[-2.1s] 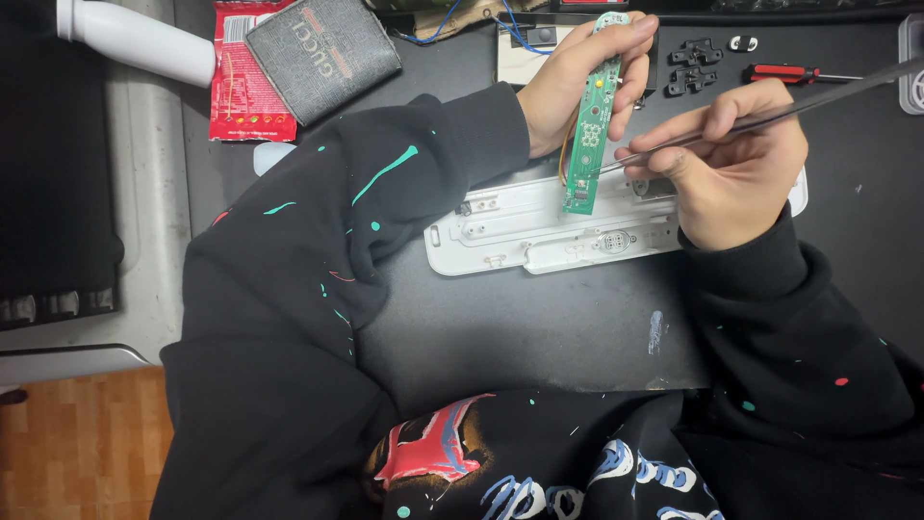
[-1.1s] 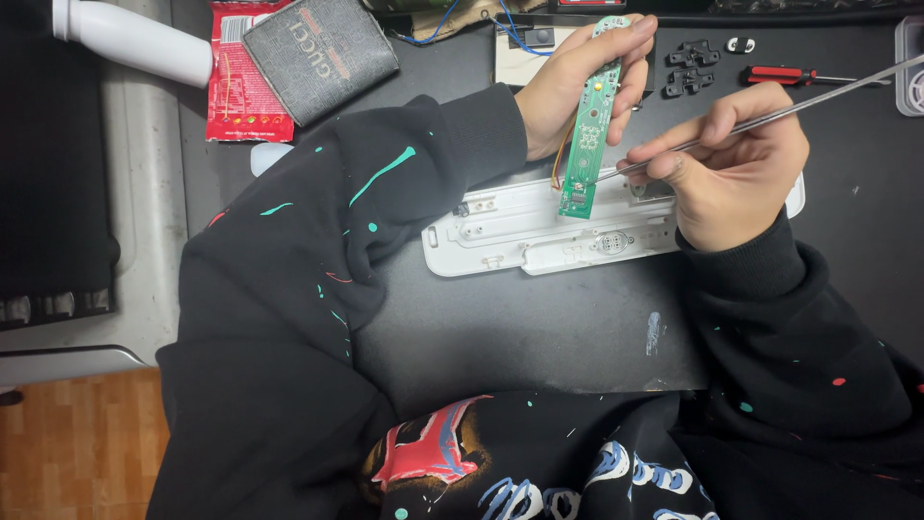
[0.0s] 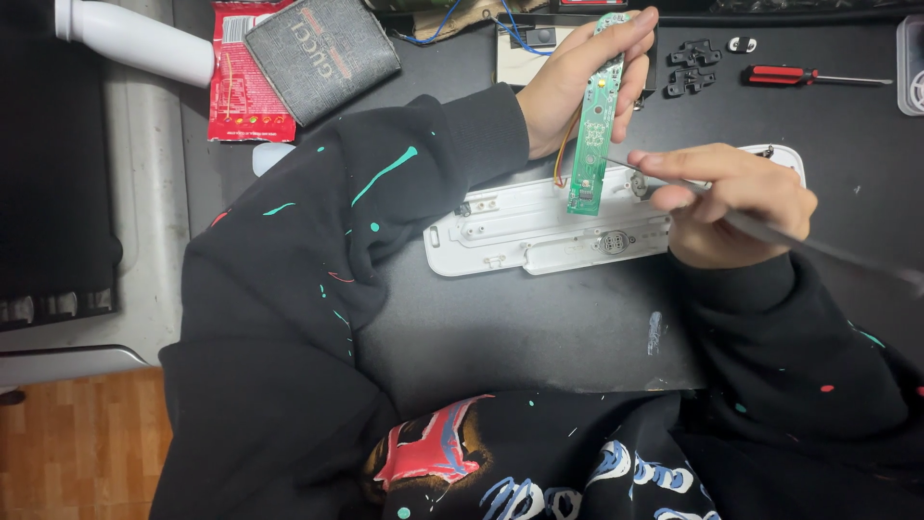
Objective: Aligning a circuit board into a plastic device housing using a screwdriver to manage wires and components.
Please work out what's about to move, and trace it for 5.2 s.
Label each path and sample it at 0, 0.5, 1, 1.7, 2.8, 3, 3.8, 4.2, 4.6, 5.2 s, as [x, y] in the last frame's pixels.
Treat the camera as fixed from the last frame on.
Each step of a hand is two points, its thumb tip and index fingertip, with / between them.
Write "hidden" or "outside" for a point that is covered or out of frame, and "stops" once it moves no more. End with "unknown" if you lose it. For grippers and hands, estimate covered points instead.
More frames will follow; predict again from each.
green circuit board with wires: [598, 116] [596, 110] [597, 129] [596, 138] [593, 149] [593, 149] [591, 152] stops
long metal tweezers: [751, 224] [771, 136] [757, 133] [747, 143] [729, 155] [729, 155] [724, 163] [711, 181] stops
left hand: [657, 14]/[619, 85] [642, 8]/[625, 64] [666, 34]/[628, 82] [668, 46]/[634, 94] [677, 66]/[641, 115] [680, 71]/[642, 116] [680, 77]/[643, 117] [681, 81]/[644, 123] stops
right hand: [662, 196]/[707, 222] [707, 148]/[752, 135] [660, 166]/[707, 152] [645, 172]/[692, 167] [619, 194]/[672, 180] [621, 199]/[671, 179] [617, 201]/[668, 188] [623, 188]/[654, 196] [614, 189]/[651, 192] [615, 191]/[651, 197]

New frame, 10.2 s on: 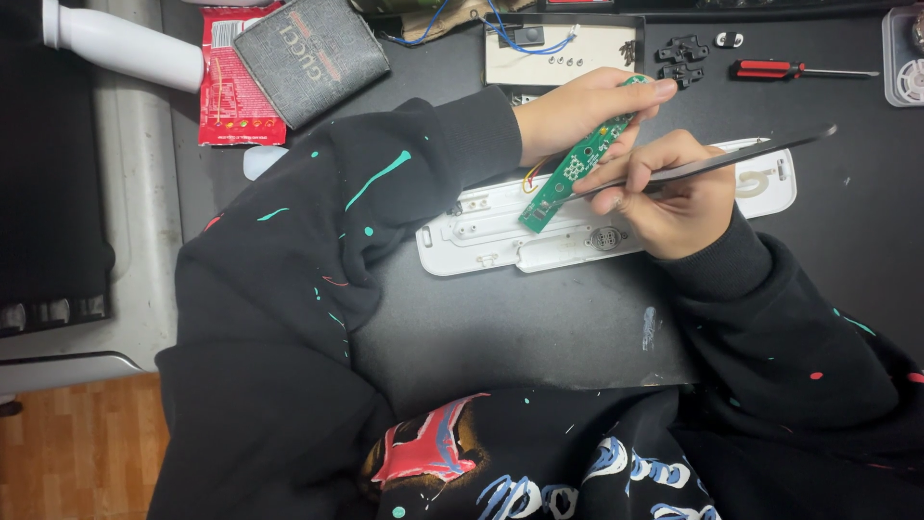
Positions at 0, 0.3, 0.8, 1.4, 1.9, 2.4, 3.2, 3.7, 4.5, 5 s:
green circuit board with wires: [582, 156] [582, 155] [582, 156] [581, 155] [583, 155] [591, 145] [605, 38] [620, 11] [587, 106] [541, 155]
long metal tweezers: [693, 168] [689, 163] [690, 161] [681, 155] [682, 151] [766, 144] [834, 122] [796, 77] [773, 75] [760, 84]
left hand: [673, 86]/[641, 126] [675, 87]/[636, 125] [673, 86]/[640, 127] [675, 84]/[635, 128] [675, 87]/[633, 130] [667, 64]/[654, 100] outside outside [598, 73]/[661, 28] [602, 145]/[589, 157]
right hand: [594, 188]/[640, 188] [594, 191]/[639, 182] [595, 182]/[639, 182] [596, 178]/[633, 173] [594, 176]/[636, 175] [651, 175]/[698, 150] [776, 120]/[814, 116] [778, 60]/[774, 71] [732, 74]/[749, 79] [713, 105]/[728, 92]

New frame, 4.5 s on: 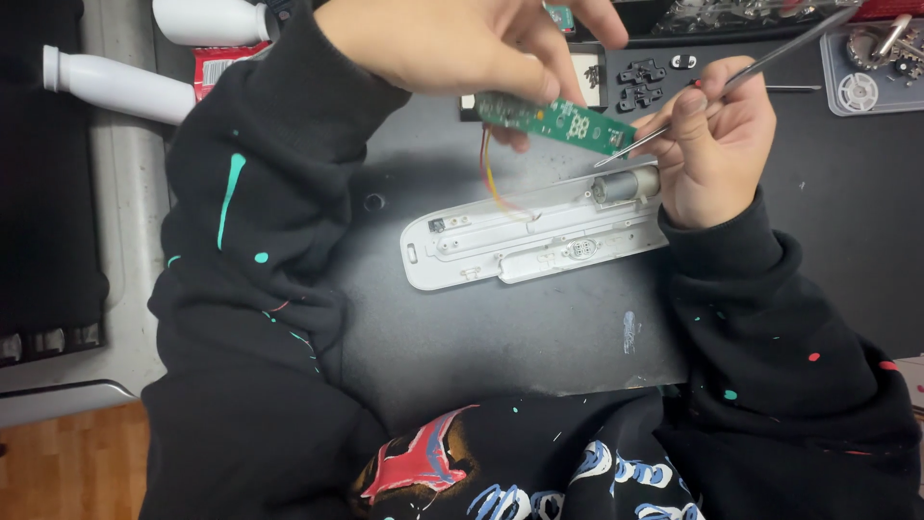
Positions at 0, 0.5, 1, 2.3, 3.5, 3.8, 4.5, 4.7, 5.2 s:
green circuit board with wires: [556, 123] [516, 170] [504, 182] [495, 161] stops
long metal tweezers: [722, 90] [709, 98] [727, 108] [751, 112] [749, 120] stops
left hand: [559, 93]/[613, 52] [571, 157]/[561, 169] [541, 162]/[569, 165] [562, 160]/[559, 156] [560, 169]/[557, 167] [559, 165]/[563, 158] [559, 165]/[563, 156] [562, 168]/[565, 159] [558, 159]/[567, 151]
right hand: [685, 90]/[702, 94] [668, 118]/[683, 106] [667, 102]/[695, 107] [674, 127]/[727, 113] [670, 125]/[724, 118] stops

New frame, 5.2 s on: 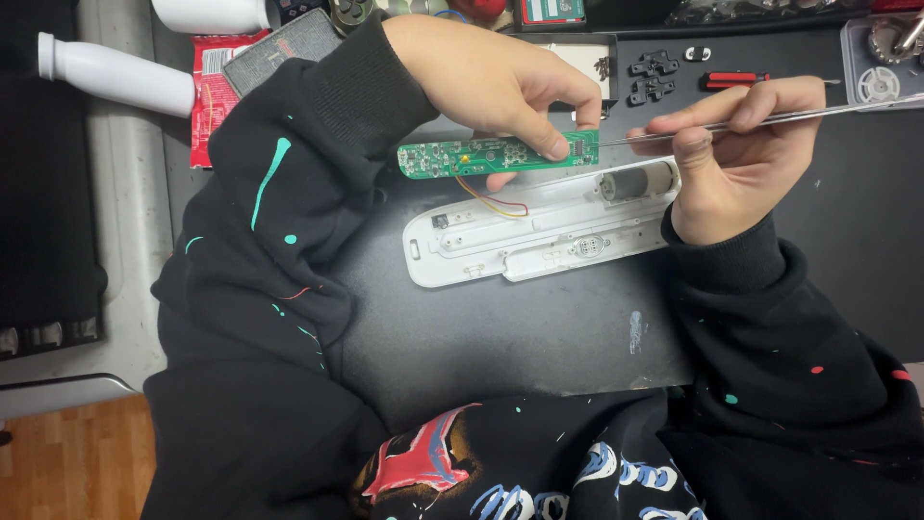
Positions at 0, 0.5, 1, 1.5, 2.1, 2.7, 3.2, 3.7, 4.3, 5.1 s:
long metal tweezers: [762, 120] [765, 115] [765, 119] [765, 117] [765, 122] [768, 123] [766, 126] [759, 112] [764, 121] [765, 139]

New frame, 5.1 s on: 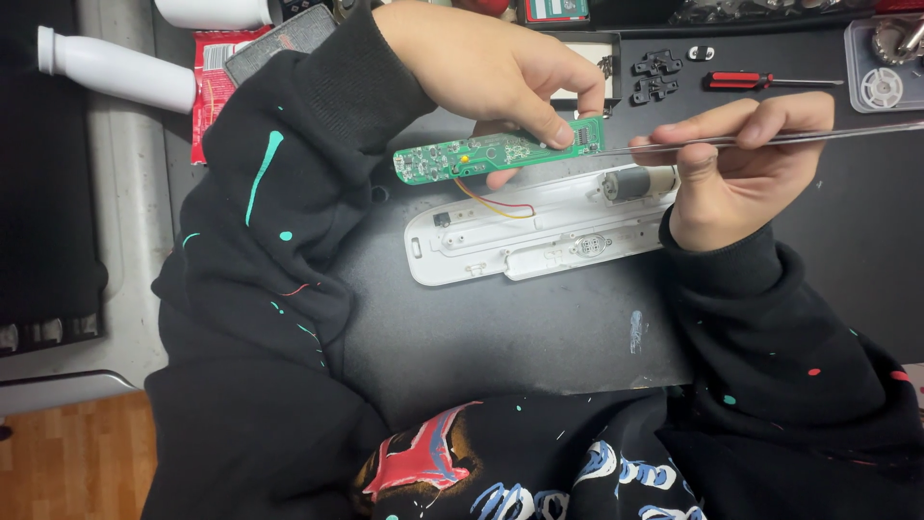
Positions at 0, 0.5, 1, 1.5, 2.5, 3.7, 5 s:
green circuit board with wires: [500, 152] [499, 152] [504, 159] [518, 160] [538, 170] [543, 171] [549, 162]
long metal tweezers: [771, 139] [770, 137] [778, 142] [777, 155] [765, 182] [747, 188] [750, 177]
left hand: [573, 146]/[571, 139] [573, 147]/[568, 139] [569, 138]/[580, 122] [566, 129]/[599, 110] [580, 138]/[590, 121] [583, 140]/[597, 119] [585, 129]/[602, 109]
right hand: [697, 137]/[749, 133] [697, 134]/[750, 134] [707, 135]/[764, 131] [695, 141]/[767, 142] [687, 155]/[753, 166] [683, 157]/[724, 177] [689, 150]/[733, 160]

